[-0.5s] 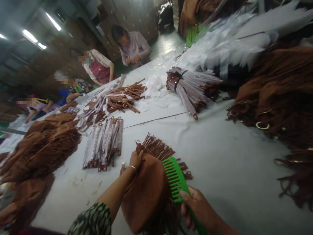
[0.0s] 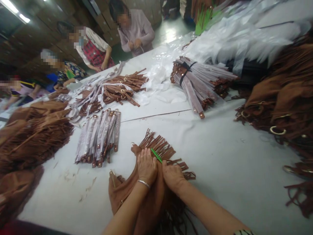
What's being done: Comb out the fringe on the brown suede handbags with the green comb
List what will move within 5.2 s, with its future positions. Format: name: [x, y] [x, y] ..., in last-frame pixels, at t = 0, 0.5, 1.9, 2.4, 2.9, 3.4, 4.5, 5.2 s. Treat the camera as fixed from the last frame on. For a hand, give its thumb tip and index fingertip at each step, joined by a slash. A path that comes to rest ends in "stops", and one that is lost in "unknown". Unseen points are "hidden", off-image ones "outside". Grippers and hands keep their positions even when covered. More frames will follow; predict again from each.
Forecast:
green wide-tooth comb: [157, 156] [172, 144] hidden [195, 149] [172, 139] [192, 117] [195, 176] [174, 187]
brown suede fringed handbag: [146, 189] [143, 188] [142, 189] [142, 192] [143, 191] [143, 185] [142, 188] [137, 192]
left hand: [153, 159]/[149, 149] [157, 160]/[156, 150] [157, 160]/[155, 151] [157, 160]/[155, 151] [157, 160]/[155, 151] [157, 160]/[155, 151] [178, 177]/[177, 166] [174, 183]/[170, 185]
right hand: [168, 166]/[166, 165] [183, 151]/[179, 147] unknown

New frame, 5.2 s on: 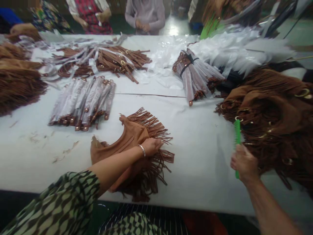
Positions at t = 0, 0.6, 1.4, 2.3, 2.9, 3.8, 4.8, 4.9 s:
green wide-tooth comb: [163, 149] [148, 155] [182, 134] [202, 147] [142, 164] [200, 154] [155, 135] [157, 131]
brown suede fringed handbag: [130, 150] [119, 148] [116, 152] [111, 156] [112, 157] [144, 135] [140, 153] [138, 155]
left hand: [165, 144]/[160, 148] [145, 135]/[148, 130] [150, 147]/[146, 147] [143, 152]/[140, 141] [101, 190]/[107, 169] [155, 116]/[145, 124] [147, 146]/[151, 140] [144, 149]/[149, 142]

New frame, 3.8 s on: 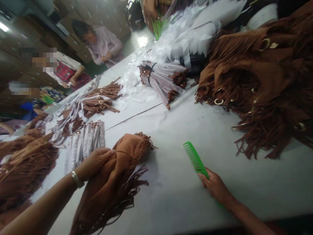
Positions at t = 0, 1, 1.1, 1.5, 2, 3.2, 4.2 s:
green wide-tooth comb: [196, 161] [146, 157] [147, 152] [174, 114] [158, 161] [150, 178] [190, 119]
brown suede fringed handbag: [115, 176] [137, 183] [137, 185] [137, 190] [135, 194] [135, 194] [137, 195]
left hand: [119, 152]/[118, 160] [142, 172]/[144, 164] [142, 176]/[144, 167] stops
right hand: [199, 172]/[198, 175] [151, 164]/[148, 156] [154, 159]/[152, 152] [177, 122]/[176, 116] [164, 173]/[162, 163] [160, 186]/[157, 174] [189, 131]/[191, 124]

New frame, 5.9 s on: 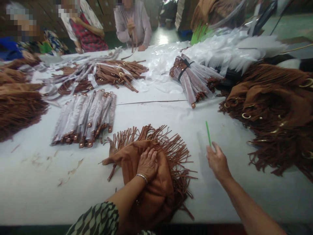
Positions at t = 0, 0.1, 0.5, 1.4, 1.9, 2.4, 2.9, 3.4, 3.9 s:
green wide-tooth comb: hidden [199, 162] [205, 206] [185, 134] [171, 154] [200, 144] [231, 133] [202, 152] [297, 147]
brown suede fringed handbag: [146, 178] [146, 176] [146, 181] [151, 167] [146, 165] [146, 162] [146, 164] [143, 165] [144, 167]
left hand: [155, 161]/[157, 151] [155, 161]/[156, 151] [146, 151]/[145, 141] [141, 145]/[136, 134] [165, 171]/[164, 164] [164, 171]/[164, 164] [164, 171]/[163, 163] [163, 170]/[163, 162] [162, 168]/[162, 163]

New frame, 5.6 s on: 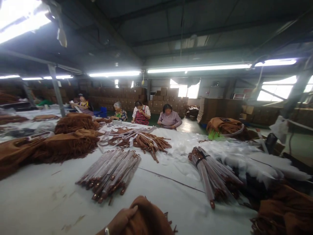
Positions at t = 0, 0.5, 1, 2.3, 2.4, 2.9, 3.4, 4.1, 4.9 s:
brown suede fringed handbag: [144, 219] [175, 199] outside outside outside outside outside outside outside
left hand: [140, 206]/[142, 216] [161, 187]/[160, 191] [131, 227]/[129, 226] outside outside outside outside outside outside

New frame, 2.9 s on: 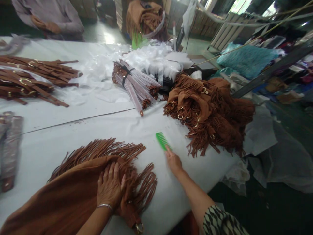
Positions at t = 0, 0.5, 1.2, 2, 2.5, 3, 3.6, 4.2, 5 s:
green wide-tooth comb: [163, 142] [123, 170] [149, 131] [157, 153] [172, 142] [185, 132] [129, 162] [169, 126] [158, 169]
brown suede fringed handbag: [81, 196] [78, 207] [78, 207] [76, 204] [90, 182] [105, 161] [84, 203] [84, 199] [78, 203]
right hand: [170, 151]/[170, 145] [130, 184]/[126, 173] [155, 136]/[155, 132] [163, 154]/[170, 155] unknown

